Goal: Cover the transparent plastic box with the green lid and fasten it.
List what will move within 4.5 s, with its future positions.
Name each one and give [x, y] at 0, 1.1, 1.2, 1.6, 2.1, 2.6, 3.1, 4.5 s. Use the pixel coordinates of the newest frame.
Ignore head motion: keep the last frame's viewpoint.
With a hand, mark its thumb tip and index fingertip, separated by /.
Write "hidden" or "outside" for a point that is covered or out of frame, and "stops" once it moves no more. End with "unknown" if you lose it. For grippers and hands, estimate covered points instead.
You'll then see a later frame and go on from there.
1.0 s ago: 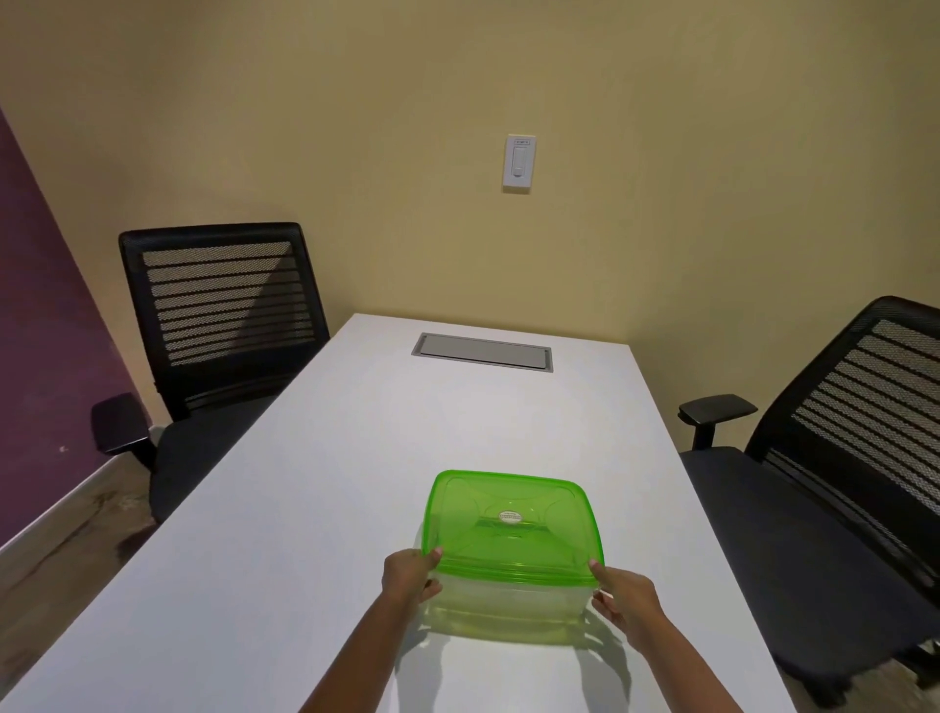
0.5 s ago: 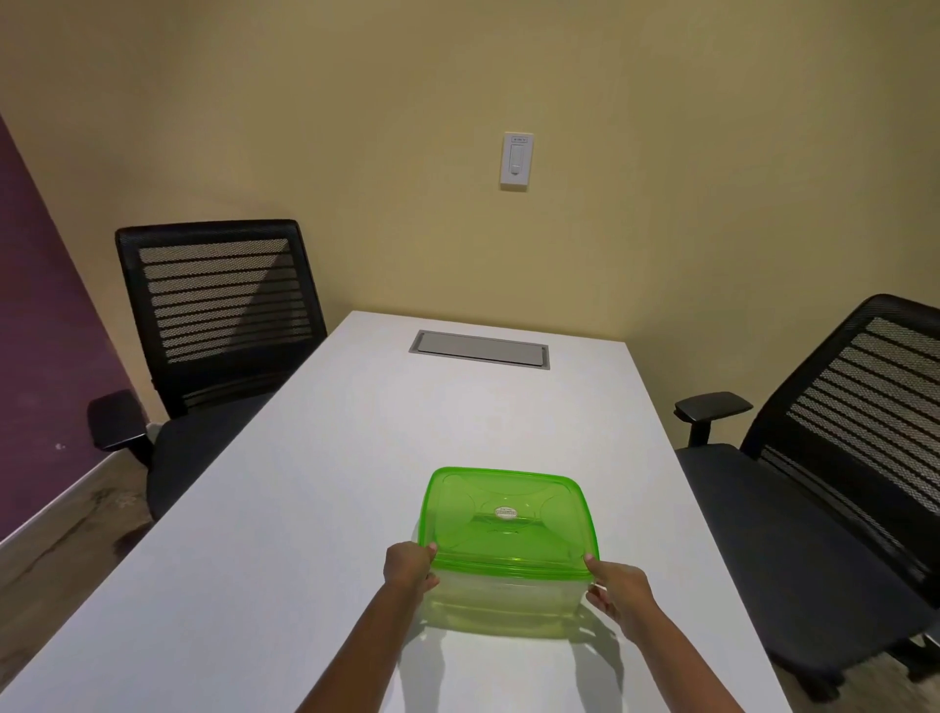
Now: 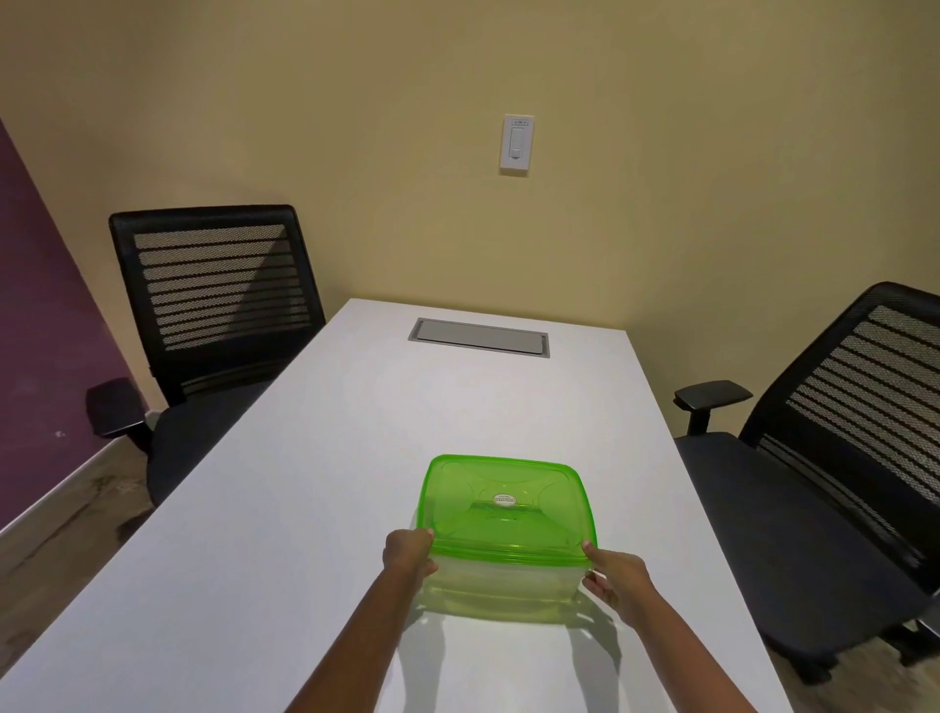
green plastic lid: [507, 509] [507, 513] [506, 514] [507, 512] [507, 515] [506, 523] [506, 523] [502, 531]
left hand: [432, 537]/[425, 541] [432, 544]/[427, 550] [433, 542]/[426, 549] [431, 544]/[425, 547] [436, 478]/[433, 477] [444, 458]/[431, 460] [443, 457]/[443, 467] [437, 475]/[434, 475]
right hand: [580, 548]/[587, 561] [575, 560]/[589, 567] [575, 562]/[587, 569] [577, 559]/[584, 565] [572, 490]/[574, 499] [568, 475]/[574, 498] [566, 474]/[569, 491] [443, 459]/[467, 461]

